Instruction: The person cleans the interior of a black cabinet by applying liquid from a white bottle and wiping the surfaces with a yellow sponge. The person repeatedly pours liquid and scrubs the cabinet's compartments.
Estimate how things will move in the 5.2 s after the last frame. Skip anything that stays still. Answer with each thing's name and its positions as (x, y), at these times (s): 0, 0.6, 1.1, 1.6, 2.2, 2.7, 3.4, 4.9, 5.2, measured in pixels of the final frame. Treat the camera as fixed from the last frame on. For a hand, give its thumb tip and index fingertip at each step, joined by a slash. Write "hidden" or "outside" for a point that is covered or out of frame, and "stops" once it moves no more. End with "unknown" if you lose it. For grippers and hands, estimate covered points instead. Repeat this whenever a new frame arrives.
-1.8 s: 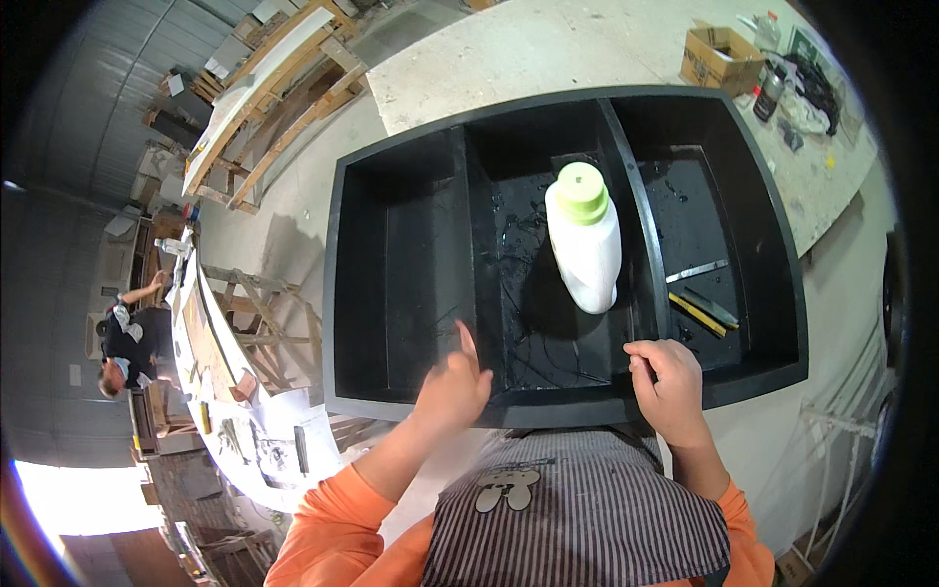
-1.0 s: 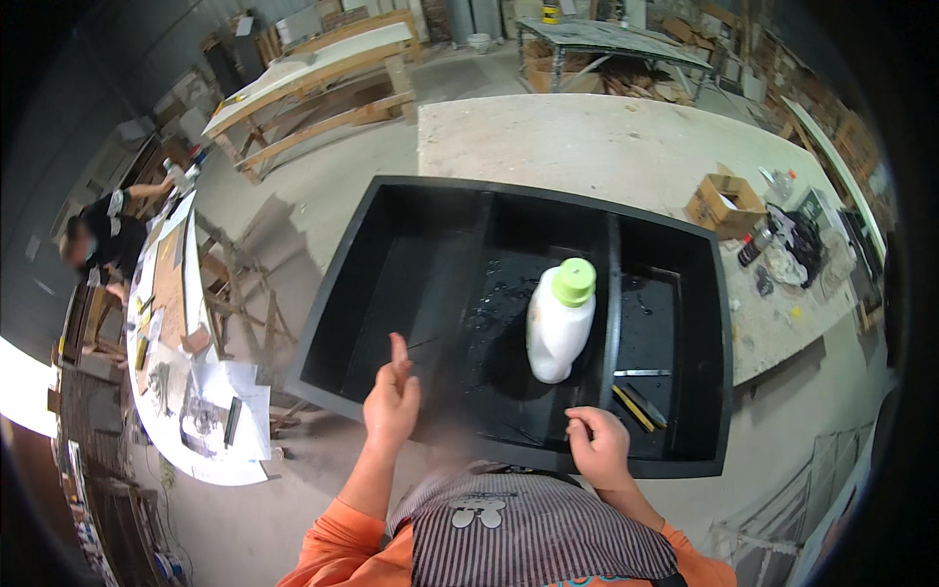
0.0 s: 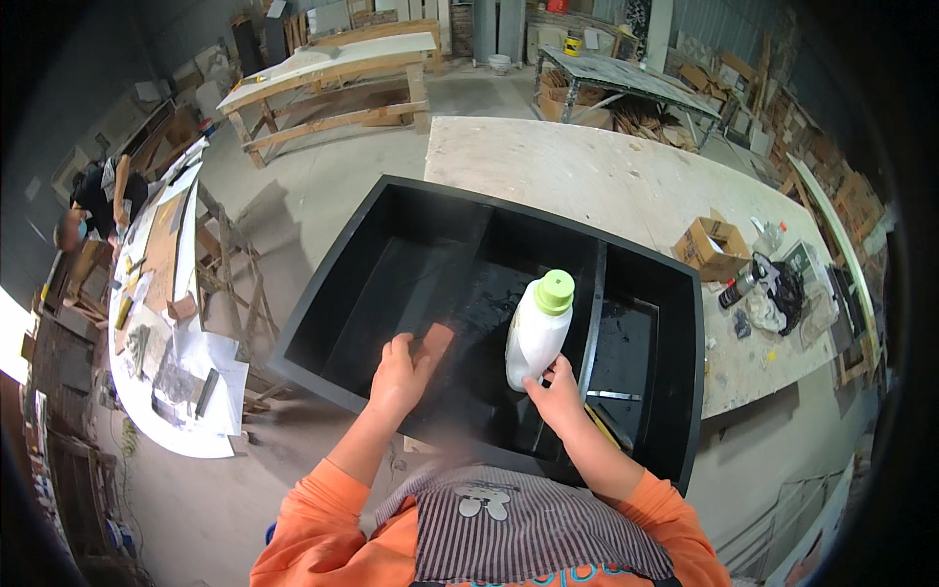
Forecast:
white bottle with green cap: (538, 332) (532, 293) (555, 235) (539, 215) (569, 244) (671, 362) (647, 391) (654, 399) (653, 399)
reddish-brown sandpaper piece: (436, 342) (460, 301) (479, 269) hidden hidden hidden (405, 353) hidden (386, 332)
left hand: (422, 358)/(412, 337) (445, 359)/(456, 332) (482, 317)/(477, 270) (500, 280)/(499, 244) (468, 355)/(471, 309) (484, 278)/(489, 243) (397, 380)/(395, 354) (463, 272)/(452, 265) (431, 354)/(414, 336)
right hand: (526, 377)/(549, 357) (577, 306)/(579, 300) (567, 300)/(577, 280) (558, 282)/(565, 266) (635, 310)/(643, 292) (692, 404)/(695, 402) (630, 422)/(645, 412) (639, 451)/(651, 444) (636, 444)/(648, 438)

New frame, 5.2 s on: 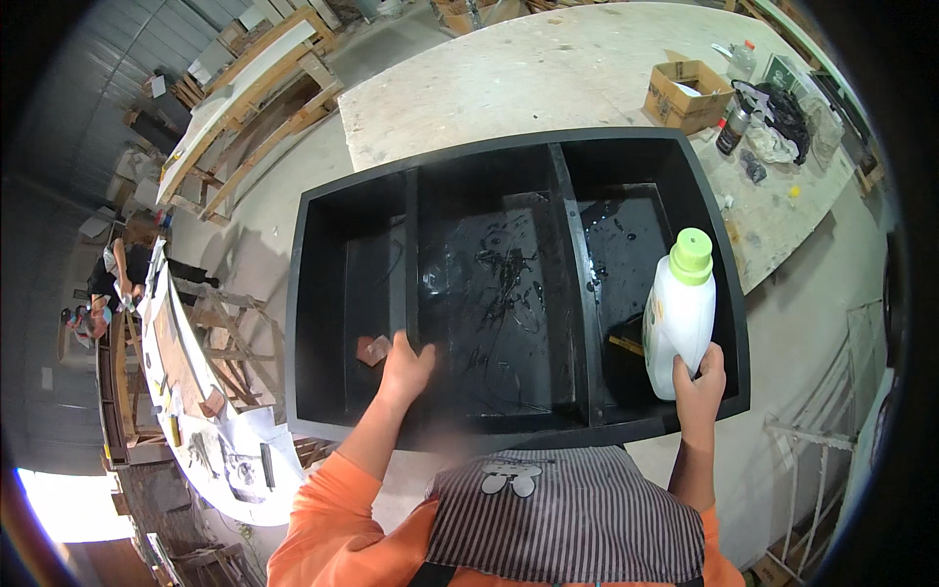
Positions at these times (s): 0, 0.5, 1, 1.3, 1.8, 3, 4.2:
white bottle with green cap: (679, 316) (669, 313) (674, 319) (682, 328) (693, 337) (679, 325) (680, 332)
left hand: (430, 344)/(409, 332) (421, 416)/(398, 416) (420, 341)/(409, 346) (420, 286)/(411, 299) (431, 235)/(416, 242) (407, 362)/(397, 370) (426, 276)/(416, 282)
right hand: (681, 359)/(692, 346) (676, 360)/(688, 345) (683, 365)/(694, 348) (691, 373)/(702, 356) (701, 379)/(712, 360) (689, 368)/(696, 354) (687, 382)/(697, 362)

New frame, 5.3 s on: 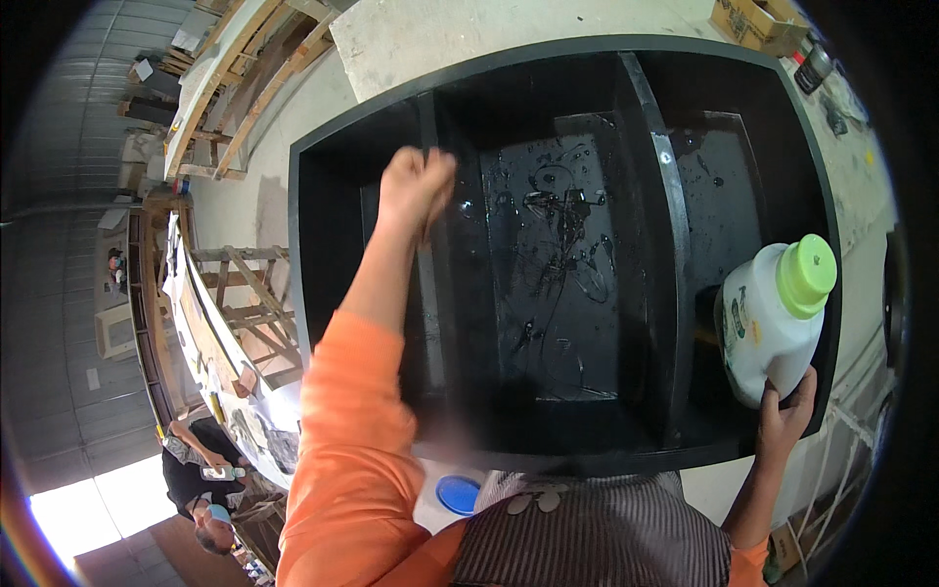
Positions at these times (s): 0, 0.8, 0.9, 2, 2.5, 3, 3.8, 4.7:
white bottle with green cap: (775, 323) (775, 329) (776, 330) (776, 331) (778, 334) (781, 327) (842, 353) (856, 431)
yellow sponge block with dark face: hidden hidden hidden hidden hidden hidden (741, 360) (741, 263)
left hand: (453, 172)/(436, 186) (463, 286)/(453, 286) (468, 331)/(459, 323) (442, 319)/(433, 302) (452, 142)/(431, 144) (469, 230)/(456, 216) (711, 350)/(719, 333) (726, 264)/(723, 254)
right hand: (773, 388)/(789, 360) (775, 389)/(790, 363) (775, 388)/(790, 363) (779, 388)/(793, 363) (777, 396)/(798, 368) (779, 382)/(791, 359) (814, 410)/(841, 390) (819, 479)/(848, 461)

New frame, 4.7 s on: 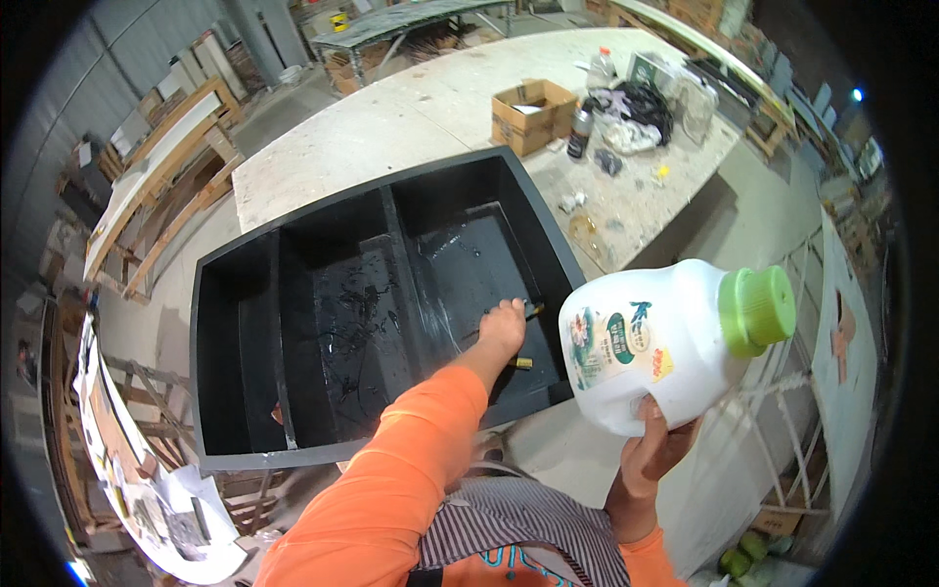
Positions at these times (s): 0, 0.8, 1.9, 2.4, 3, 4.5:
white bottle with green cap: (668, 348) (549, 298) (545, 308) (537, 309) (536, 310) (544, 312)
yellow sponge block with dark face: (530, 311) (282, 387) (290, 348) (293, 382) (290, 375) hidden
left hand: (515, 316)/(513, 311) (286, 402)/(283, 399) (300, 377)/(294, 338) (309, 410)/(298, 373) (309, 403)/(295, 365) (292, 272)/(278, 240)
right hand: (651, 406)/(684, 376) (563, 335)/(573, 313) (555, 342)/(564, 325) (549, 344)/(559, 328) (545, 345)/(557, 329) (548, 352)/(561, 335)

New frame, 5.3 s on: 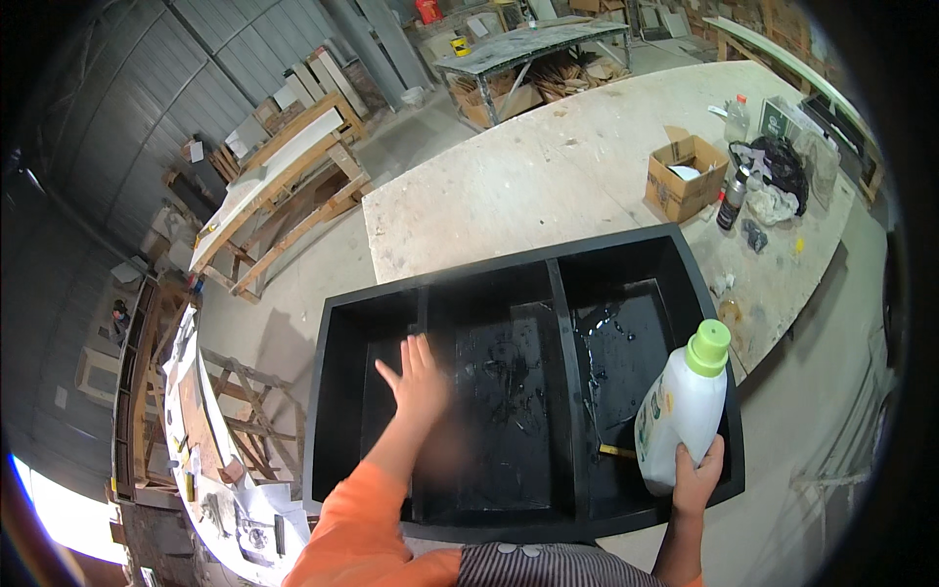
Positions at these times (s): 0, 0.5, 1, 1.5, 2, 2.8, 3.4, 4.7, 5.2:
white bottle with green cap: (682, 409) (681, 411) (677, 411) (679, 410) (681, 410) (671, 402) stops
yellow sponge block with dark face: hidden hidden hidden hidden hidden (426, 516) (440, 443) (424, 502) (422, 504)
left hand: (438, 373)/(417, 336) (449, 421)/(413, 404) (444, 433)/(413, 423) (448, 360)/(423, 351) (445, 313)/(418, 306) (414, 504)/(418, 495) (432, 437)/(425, 439) (425, 510)/(416, 489) (430, 509)/(412, 496)
right hand: (680, 448)/(695, 432) (679, 449)/(696, 431) (677, 451)/(692, 433) (679, 449)/(694, 433) (681, 450)/(696, 435) (675, 434)/(685, 419) stops

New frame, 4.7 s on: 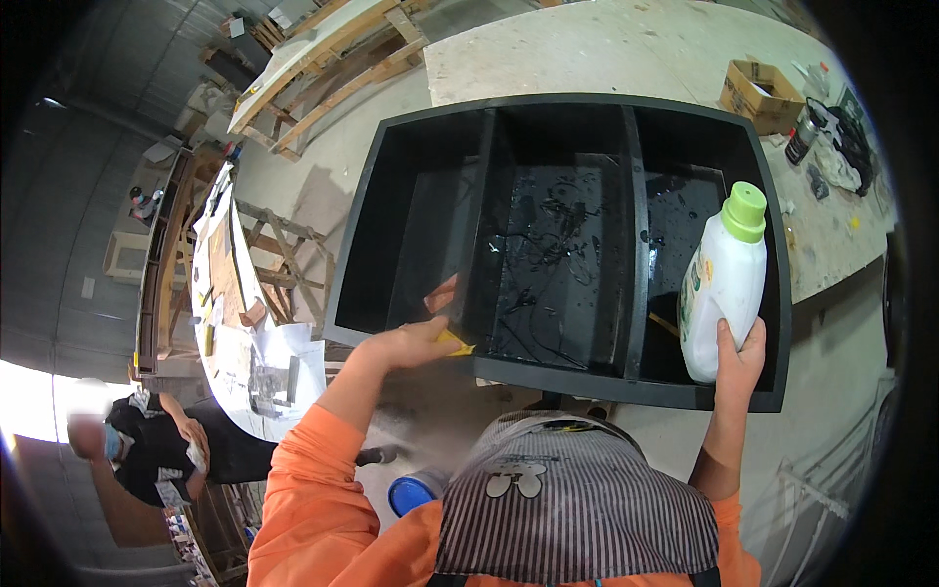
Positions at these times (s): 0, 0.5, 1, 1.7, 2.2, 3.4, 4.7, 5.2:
yellow sponge block with dark face: (453, 343) (452, 345) (470, 333) (469, 333) (487, 277) (464, 332) (480, 244) (496, 135)
left hand: (454, 351)/(447, 329) (459, 351)/(442, 336) (467, 329)/(456, 321) (481, 334)/(445, 324) (488, 263)/(462, 269) (467, 341)/(447, 330) (480, 248)/(471, 241) (498, 127)/(487, 142)
right hand: (723, 320)/(734, 310) (722, 319)/(733, 308) (719, 319)/(733, 307) (720, 321)/(733, 307) (718, 324)/(731, 313) (719, 326)/(730, 314) (713, 336)/(728, 323) (717, 339)/(732, 326)

